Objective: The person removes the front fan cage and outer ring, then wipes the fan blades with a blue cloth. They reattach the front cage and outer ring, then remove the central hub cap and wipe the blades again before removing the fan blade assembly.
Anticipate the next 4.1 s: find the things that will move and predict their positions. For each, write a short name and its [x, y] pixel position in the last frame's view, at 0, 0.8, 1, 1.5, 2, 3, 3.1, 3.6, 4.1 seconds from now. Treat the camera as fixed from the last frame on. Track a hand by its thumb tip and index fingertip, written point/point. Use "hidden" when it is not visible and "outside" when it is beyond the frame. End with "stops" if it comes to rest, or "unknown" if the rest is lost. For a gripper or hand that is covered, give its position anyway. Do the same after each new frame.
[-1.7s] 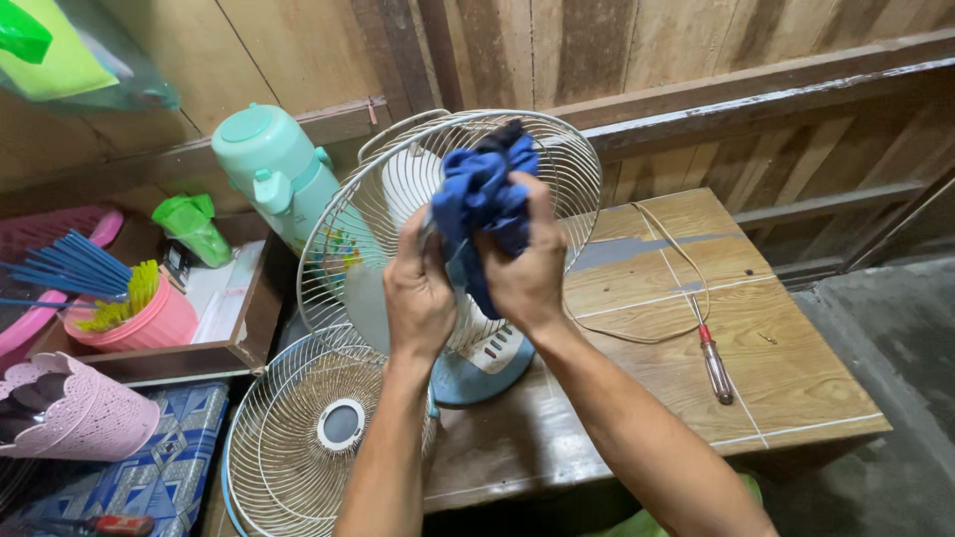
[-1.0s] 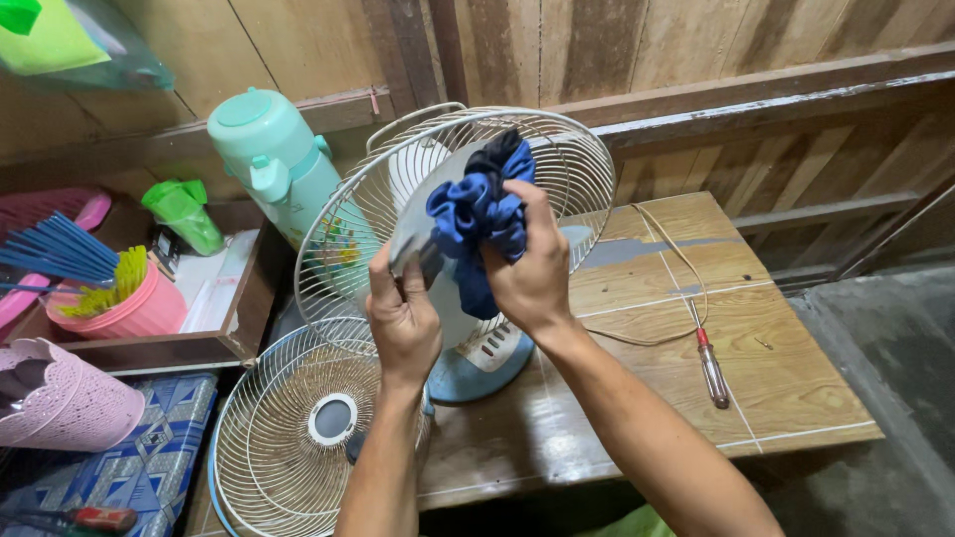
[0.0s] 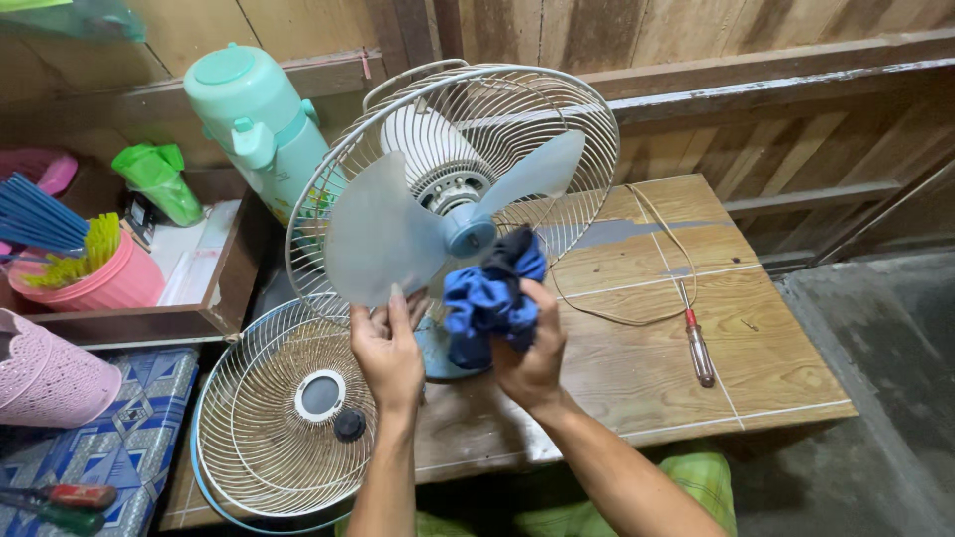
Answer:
blue cloth: [489, 298] [517, 261] [501, 251] [487, 237] [479, 271] [496, 174] [494, 180] [508, 158] [526, 148]
left hand: [398, 291]/[395, 283] [484, 211]/[480, 175] [464, 209]/[462, 178] [441, 221]/[435, 202] [428, 230]/[421, 222] [430, 248]/[429, 230] stops
right hand: [490, 316]/[518, 281] [512, 270]/[537, 233] [491, 285]/[507, 238] [480, 275]/[498, 232] [479, 307]/[488, 274] [474, 161]/[504, 127] [466, 156]/[488, 121] [488, 127]/[489, 117] [523, 122]/[540, 106]

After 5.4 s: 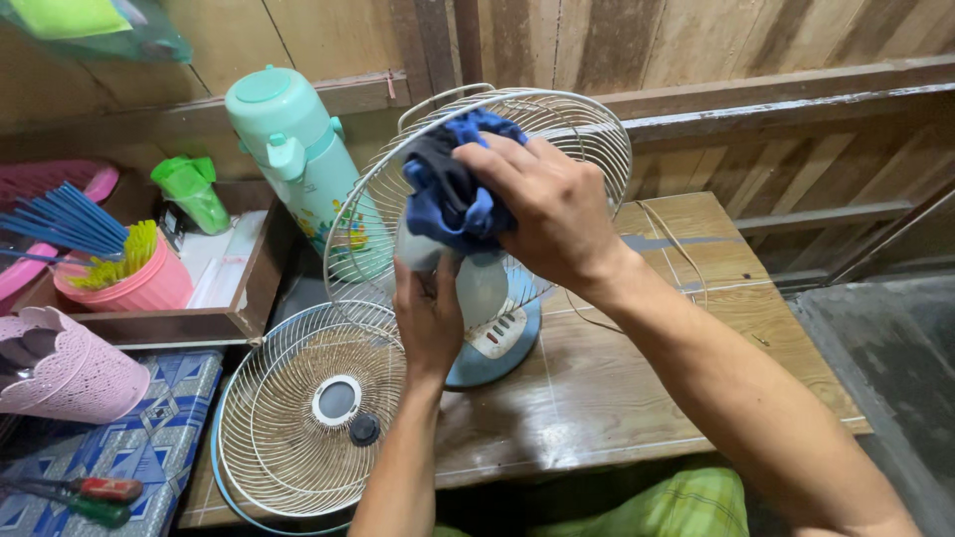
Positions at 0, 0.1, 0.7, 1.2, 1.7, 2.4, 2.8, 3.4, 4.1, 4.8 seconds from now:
blue cloth: [460, 182] [494, 180] [435, 301] [560, 283] [476, 308] [472, 261] [472, 243] [537, 247] [533, 251] [532, 256]
pale blue fan blade assembly: [466, 248] [464, 239] [475, 238] [478, 233] [477, 233] [468, 223] [468, 225] [479, 243] [477, 239] [479, 230]
left hand: [449, 261]/[436, 254] [447, 264]/[440, 250] [438, 308]/[444, 306] [450, 295]/[436, 288] [415, 241]/[422, 232] [413, 254]/[413, 238] [425, 262]/[420, 245] [427, 301]/[431, 286] [444, 310]/[455, 303] [475, 251]/[438, 222]
right hand: [477, 194]/[466, 145] [500, 187]/[507, 139] [455, 317]/[450, 272] [547, 286]/[578, 265] [496, 322]/[485, 281] [478, 279]/[485, 250] [478, 276]/[502, 226] [518, 256]/[545, 229] [509, 276]/[542, 245] [503, 281]/[539, 249]

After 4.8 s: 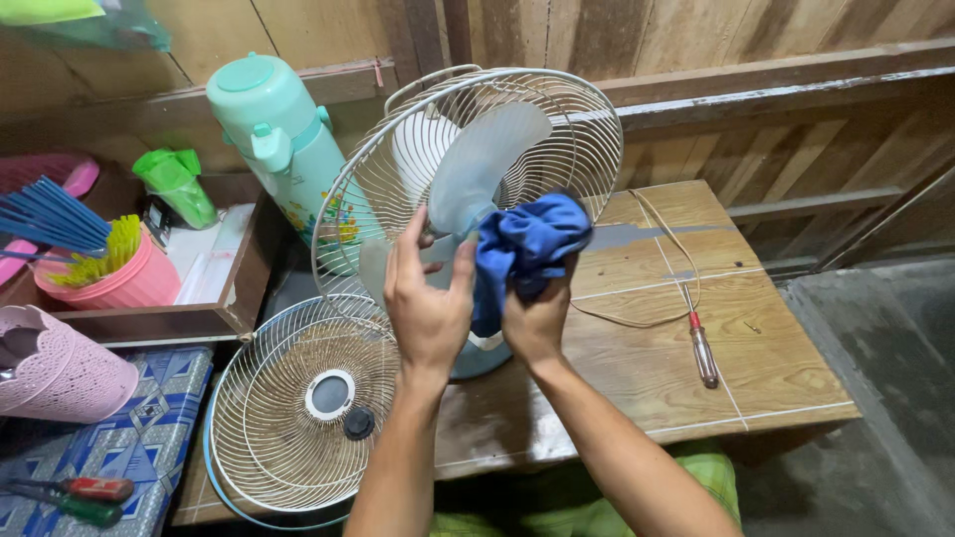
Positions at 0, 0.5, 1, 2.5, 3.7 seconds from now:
blue cloth: [528, 246] [564, 334] [576, 370] [589, 386] [589, 386]
pale blue fan blade assembly: [473, 219] [481, 221] [475, 227] [479, 224] [556, 335]
left hand: [469, 241]/[431, 211] [481, 239]/[454, 227] [476, 272]/[436, 246] [482, 248]/[467, 248] [480, 450]/[452, 437]
right hand: [498, 271]/[535, 238] [570, 355]/[586, 316] [559, 339]/[589, 295] [496, 245]/[502, 212] [563, 341]/[564, 322]

